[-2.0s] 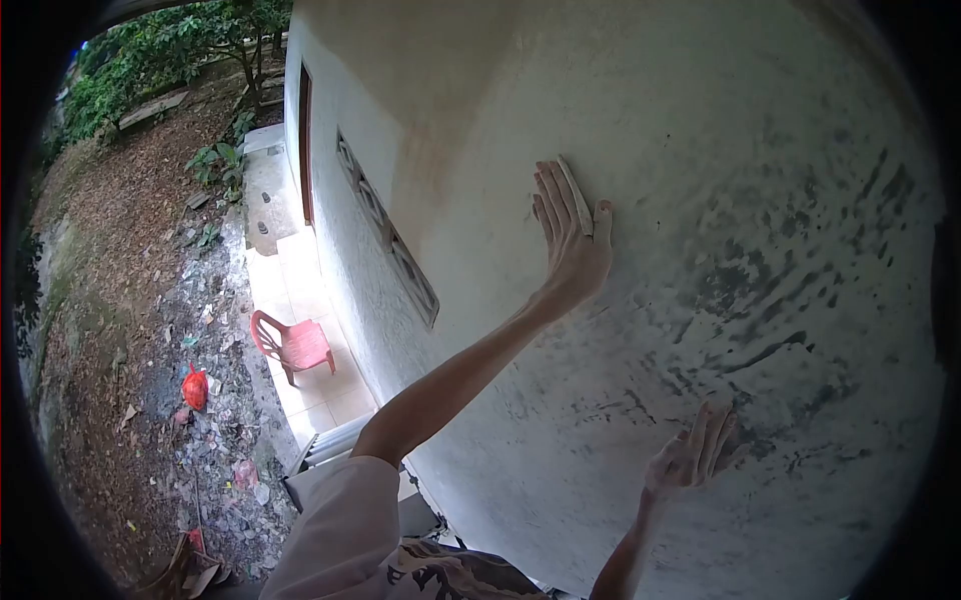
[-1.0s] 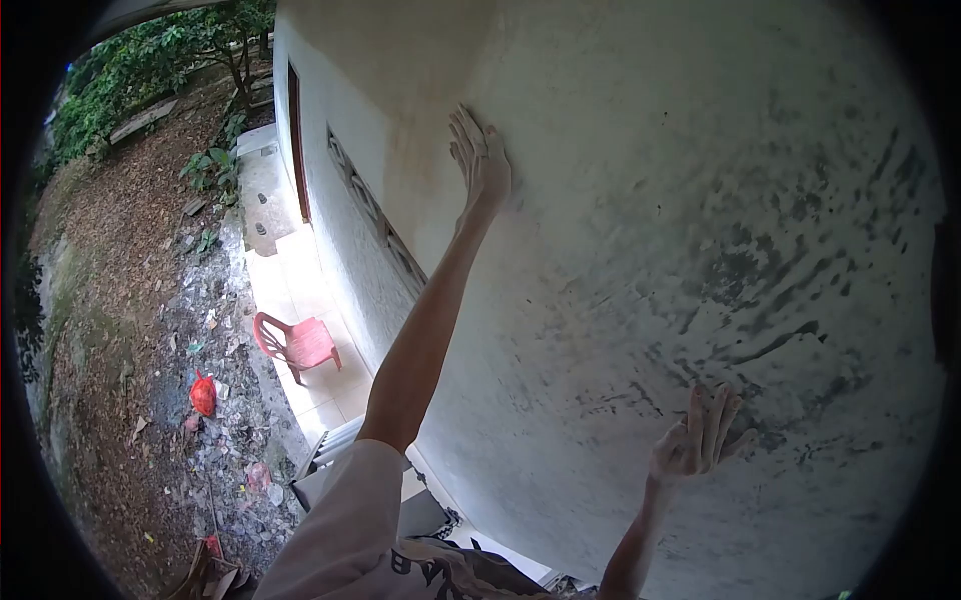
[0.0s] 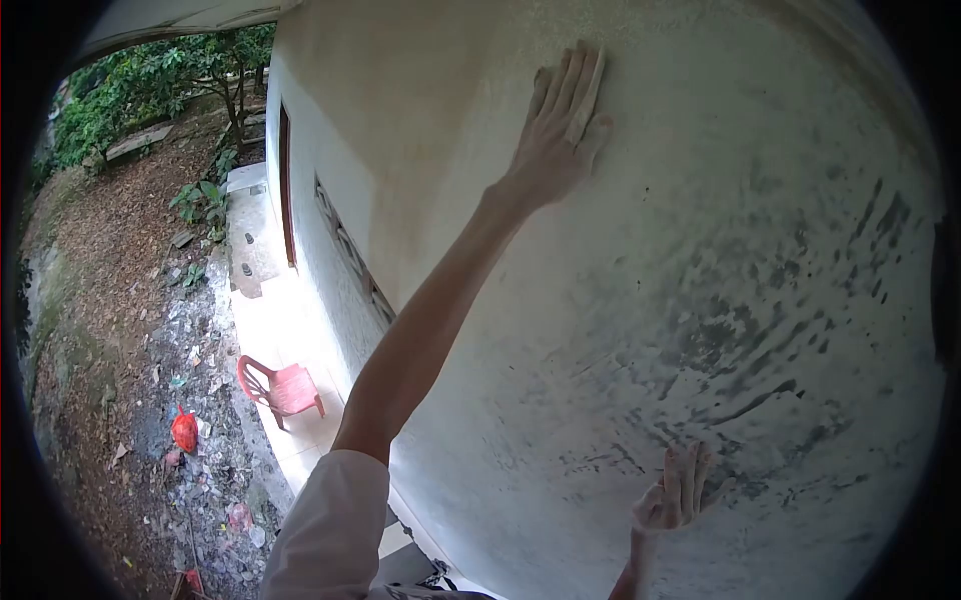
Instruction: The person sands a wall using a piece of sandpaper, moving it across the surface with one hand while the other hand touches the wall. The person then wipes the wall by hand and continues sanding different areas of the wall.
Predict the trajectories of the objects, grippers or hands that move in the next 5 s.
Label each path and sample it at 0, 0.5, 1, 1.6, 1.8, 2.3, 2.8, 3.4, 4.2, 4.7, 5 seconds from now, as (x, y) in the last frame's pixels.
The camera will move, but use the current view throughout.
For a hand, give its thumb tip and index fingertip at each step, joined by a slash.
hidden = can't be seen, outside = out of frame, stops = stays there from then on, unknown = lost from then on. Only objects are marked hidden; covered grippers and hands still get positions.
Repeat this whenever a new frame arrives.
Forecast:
folded pale sandpaper: (581, 90) (607, 248) (624, 307) (686, 236) (674, 100) (711, 194) (596, 9) (572, 5) (715, 29) (770, 141) (629, 0)
dusty gray sandpaper sheet: (680, 465) (681, 461) (705, 391) (710, 365) (710, 363) (710, 364) (709, 360) (712, 362) (712, 365) (711, 365) (704, 373)
left hand: (609, 114)/(597, 54) (635, 283)/(639, 210) (655, 334)/(662, 263) (716, 268)/(722, 188) (708, 131)/(694, 57) (730, 227)/(740, 148) (625, 15)/outside (595, 15)/outside (755, 47)/outside (794, 168)/(782, 84) (665, 15)/outside
right hand: (668, 481)/(670, 449) (661, 475)/(669, 444) (674, 385)/(695, 349) (677, 363)/(697, 321) (677, 365)/(695, 323) (677, 365)/(695, 322) (675, 365)/(691, 324) (674, 366)/(689, 327) (676, 371)/(688, 330) (671, 372)/(685, 335) (667, 382)/(678, 345)

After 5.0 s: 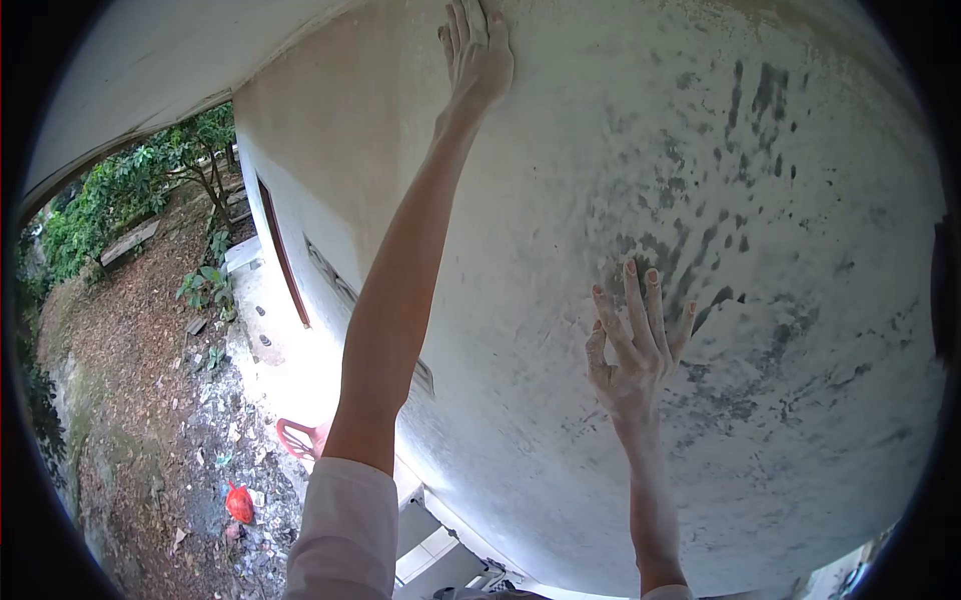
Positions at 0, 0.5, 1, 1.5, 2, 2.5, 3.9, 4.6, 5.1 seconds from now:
folded pale sandpaper: (475, 21) (489, 66) (497, 165) (518, 295) (493, 170) (451, 83) (431, 185) (432, 193) (426, 318)
dusty gray sandpaper sheet: (635, 306) (634, 314) (630, 316) (622, 317) (620, 320) (612, 319) (598, 324) stops
left hand: (505, 20)/outside (517, 75)/(499, 24) (527, 177)/(515, 122) (542, 302)/(539, 252) (533, 194)/(507, 128) (475, 95)/(461, 48) (448, 184)/(437, 144) (453, 196)/(434, 158) (437, 316)/(419, 297)
right hand: (605, 324)/(597, 287) (602, 331)/(590, 297) (601, 330)/(587, 301) (595, 330)/(581, 301) (593, 337)/(582, 308) (581, 331)/(586, 304) (572, 332)/(586, 304) stops

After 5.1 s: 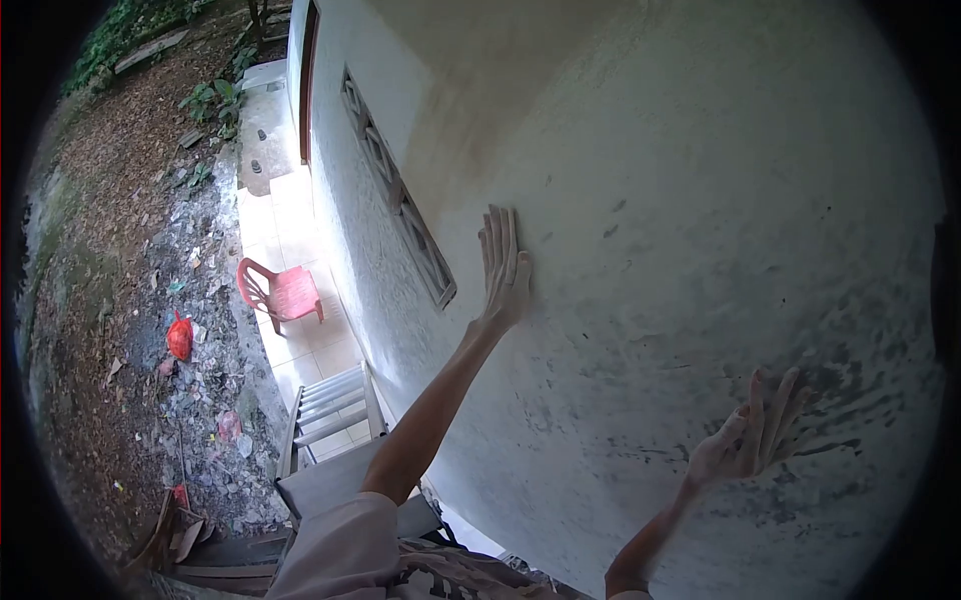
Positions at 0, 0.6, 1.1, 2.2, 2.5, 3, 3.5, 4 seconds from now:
folded pale sandpaper: (508, 244) (442, 228) (469, 264) (510, 284) (439, 235) (467, 254) (494, 295) (477, 260)
dusty gray sandpaper sheet: (769, 408) (769, 405) (766, 406) (694, 353) (694, 351) (693, 354) stops
left hand: (527, 250)/(507, 210) (472, 242)/(456, 219) (482, 263)/(462, 241) (525, 288)/(502, 254) (446, 224)/(432, 214) (477, 248)/(459, 237) (510, 293)/(486, 271) (491, 260)/(468, 240)
right hand: (748, 411)/(759, 372) (747, 412)/(757, 374) (746, 409)/(756, 374) (667, 362)/(670, 324) (666, 359)/(667, 319) (666, 361)/(663, 328) (660, 360)/(657, 327) (657, 361)/(655, 329)

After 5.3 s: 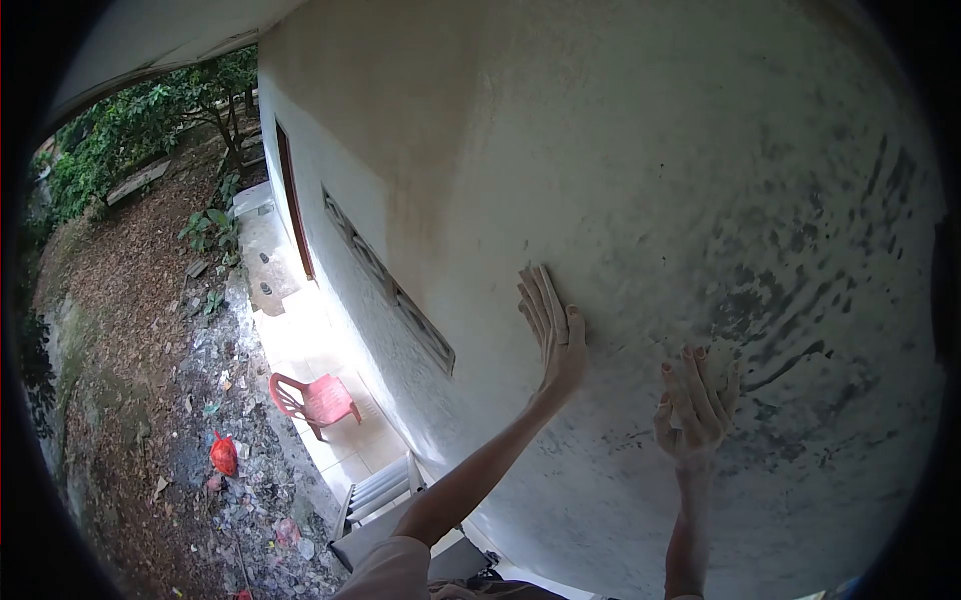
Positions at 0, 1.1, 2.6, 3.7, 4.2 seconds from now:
folded pale sandpaper: (550, 303) (505, 187) (687, 324) (564, 346) (557, 346)
dusty gray sandpaper sheet: (703, 372) (701, 374) (736, 351) (622, 327) (639, 46)
left hand: (560, 305)/(528, 268) (528, 188)/(492, 158) (719, 359)/(717, 285) (586, 361)/(574, 314) (581, 365)/(559, 311)
right hand: (672, 392)/(665, 365) (671, 398)/(666, 374) (697, 377)/(704, 338) (610, 381)/(590, 339) (609, 92)/(601, 45)

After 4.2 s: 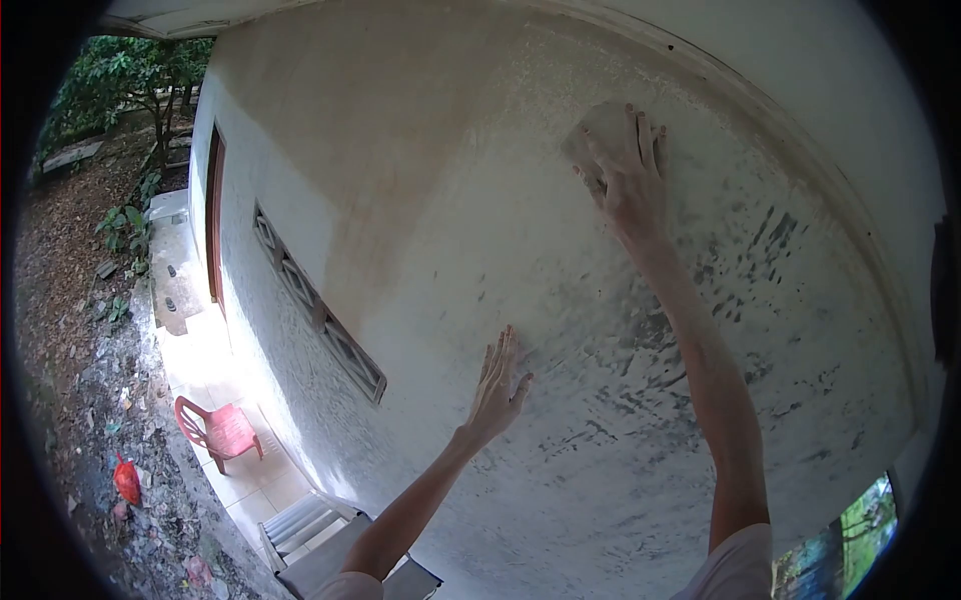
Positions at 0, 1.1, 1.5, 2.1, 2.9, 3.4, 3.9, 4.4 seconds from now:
folded pale sandpaper: (510, 360) (502, 360) (504, 362) (508, 366) (511, 374) (512, 372) (513, 371) (516, 384)
dusty gray sandpaper sheet: (610, 141) (611, 172) (557, 259) (684, 165) (664, 155) (687, 149) (696, 150) (675, 167)
right hand: (581, 170)/(583, 136) (594, 201)/(597, 168) (552, 274)/(549, 241) (654, 175)/(674, 151) (636, 180)/(653, 149) (666, 162)/(686, 138) (665, 167)/(689, 141) (643, 197)/(668, 167)

